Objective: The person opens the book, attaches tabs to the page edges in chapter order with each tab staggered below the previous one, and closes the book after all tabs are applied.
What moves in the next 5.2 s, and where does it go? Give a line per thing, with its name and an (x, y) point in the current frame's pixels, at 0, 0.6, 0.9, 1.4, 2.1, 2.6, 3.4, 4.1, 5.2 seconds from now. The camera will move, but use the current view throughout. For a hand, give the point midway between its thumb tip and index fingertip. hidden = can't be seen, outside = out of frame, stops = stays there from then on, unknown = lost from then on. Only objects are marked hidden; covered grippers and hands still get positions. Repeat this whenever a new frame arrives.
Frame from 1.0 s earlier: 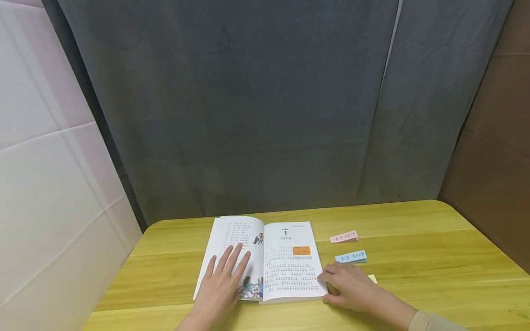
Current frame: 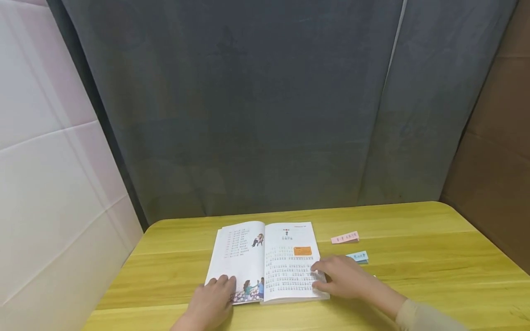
right hand: (300, 277) (265, 251) (252, 247) (245, 246) unknown

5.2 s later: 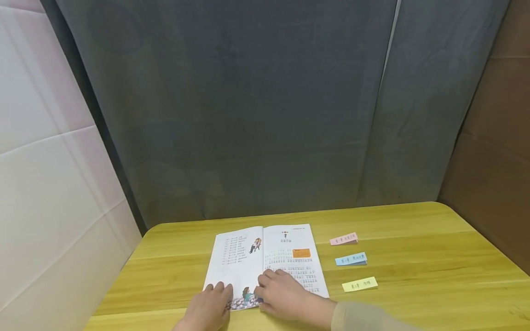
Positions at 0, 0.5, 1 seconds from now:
right hand: (249, 299) (248, 300) (268, 291)

